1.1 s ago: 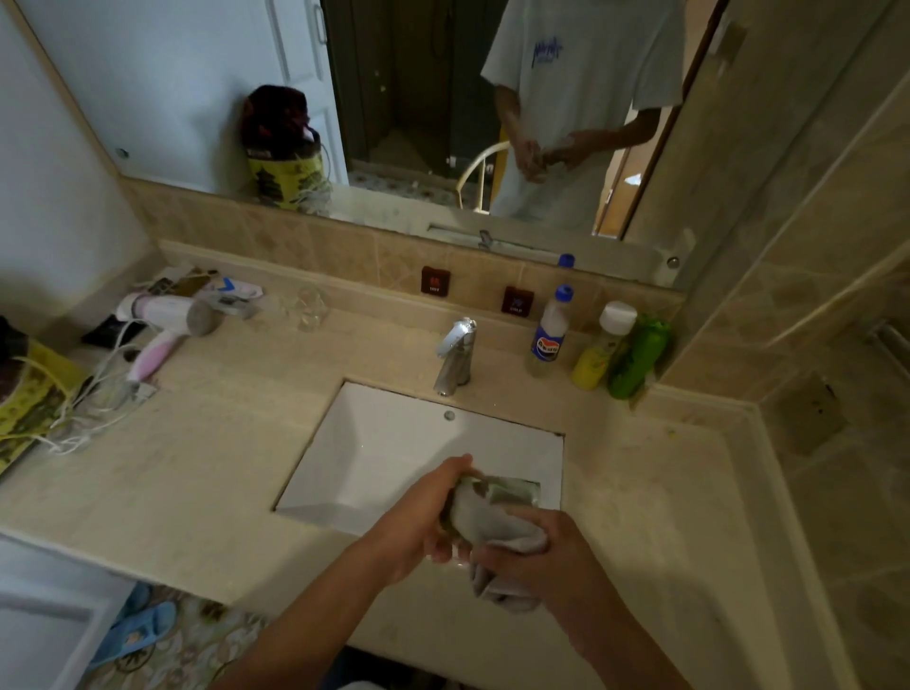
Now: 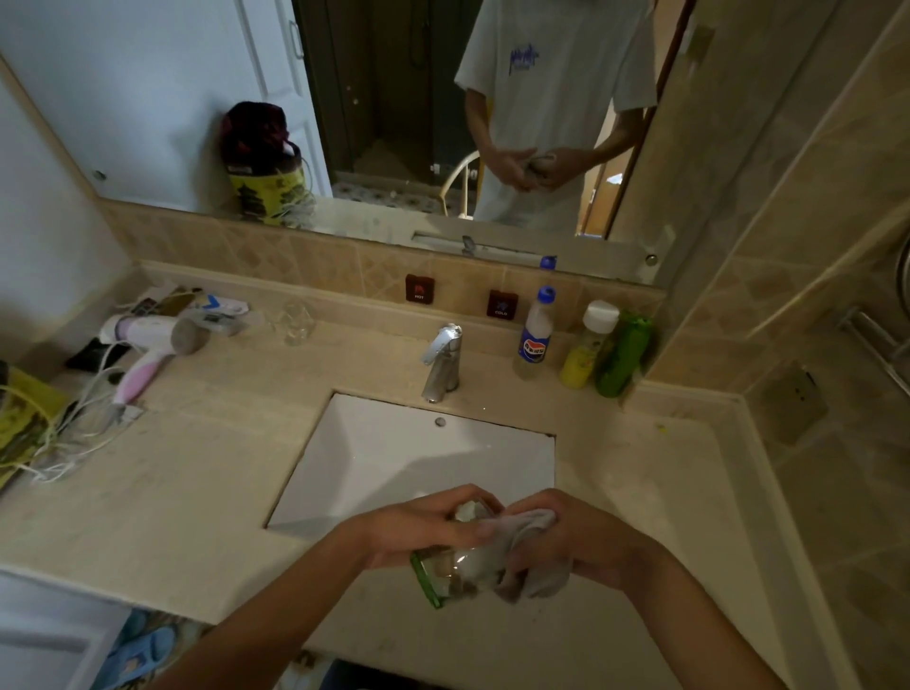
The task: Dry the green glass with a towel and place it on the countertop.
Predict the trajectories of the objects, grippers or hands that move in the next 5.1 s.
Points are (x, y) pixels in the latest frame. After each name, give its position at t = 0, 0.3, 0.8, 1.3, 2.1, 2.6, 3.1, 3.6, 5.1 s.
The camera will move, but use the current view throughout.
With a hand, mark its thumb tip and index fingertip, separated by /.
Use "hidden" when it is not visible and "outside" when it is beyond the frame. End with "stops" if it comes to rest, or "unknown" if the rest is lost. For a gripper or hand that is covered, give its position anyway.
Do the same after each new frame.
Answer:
green drinking glass: (452, 561) (453, 497) (483, 483) (488, 469) (510, 471) (504, 473) (503, 463) (506, 457) (459, 520)
small gray towel: (523, 552) (536, 472) (506, 449) (511, 448) (537, 461) (538, 474) (511, 546) (516, 533) (627, 521)
left hand: (496, 526)/(502, 508) (470, 451)/(468, 450) (488, 436)/(491, 436) (490, 422)/(503, 441) (518, 436)/(517, 448) (511, 437)/(520, 454) (512, 446)/(480, 435) (512, 451)/(480, 424) (467, 497)/(463, 500)
right hand: (509, 568)/(500, 560) (523, 485)/(516, 456) (523, 427)/(516, 403) (505, 465)/(530, 412) (544, 450)/(537, 413) (526, 477)/(552, 430) (534, 493)/(521, 478) (554, 485)/(513, 467) (577, 516)/(596, 495)

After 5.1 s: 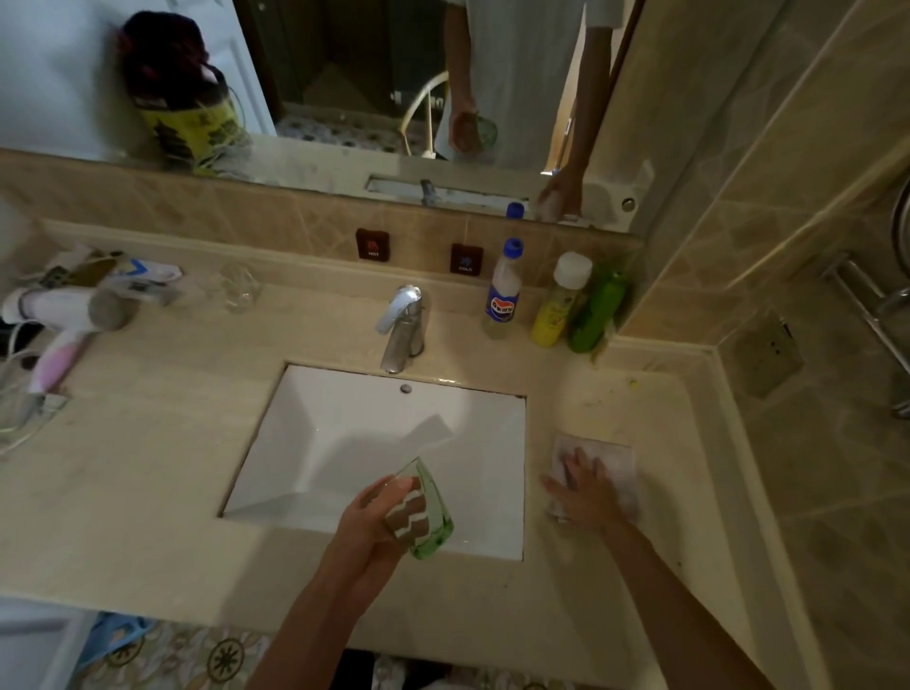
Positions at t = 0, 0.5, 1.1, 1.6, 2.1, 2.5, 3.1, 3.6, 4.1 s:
green drinking glass: (418, 511) (439, 511) (443, 454) (366, 425) (325, 386) (297, 329) (297, 286) (305, 295) (308, 296)
left hand: (424, 490)/(424, 485) (436, 474)/(439, 479) (343, 428)/(404, 443) (243, 403)/(244, 400) (250, 417)/(245, 391) stops
right hand: (547, 480)/(567, 457) (480, 493)/(466, 482) (406, 479)/(447, 433) (323, 458)/(372, 419) (281, 410)/(335, 389) (272, 355)/(304, 321) (265, 301)/(312, 280) (281, 318)/(317, 289) (283, 320)/(320, 291)

